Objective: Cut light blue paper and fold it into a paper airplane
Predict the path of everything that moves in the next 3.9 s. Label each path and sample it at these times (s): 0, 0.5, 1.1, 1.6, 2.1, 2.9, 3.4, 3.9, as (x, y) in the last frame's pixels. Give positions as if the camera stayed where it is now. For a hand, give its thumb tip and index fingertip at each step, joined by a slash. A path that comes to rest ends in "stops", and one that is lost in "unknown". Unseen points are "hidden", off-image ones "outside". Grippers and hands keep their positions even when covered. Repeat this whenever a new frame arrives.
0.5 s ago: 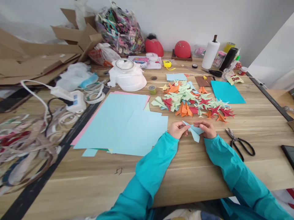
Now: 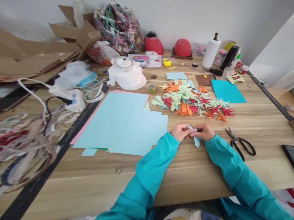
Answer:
left hand: (197, 130)/(191, 133) (197, 127)/(193, 129) (200, 127)/(194, 129) (197, 123)/(194, 128) (196, 123)/(192, 126) (194, 121)/(191, 125) (194, 120)/(190, 125) (199, 126)/(191, 127)

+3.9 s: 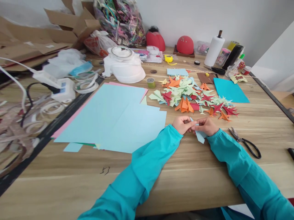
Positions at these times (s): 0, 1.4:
light blue folded paper airplane: (198, 131) (196, 124)
left hand: (201, 123)/(192, 125) (196, 117)/(190, 122)
right hand: (192, 131)/(193, 129) (196, 123)/(193, 124)

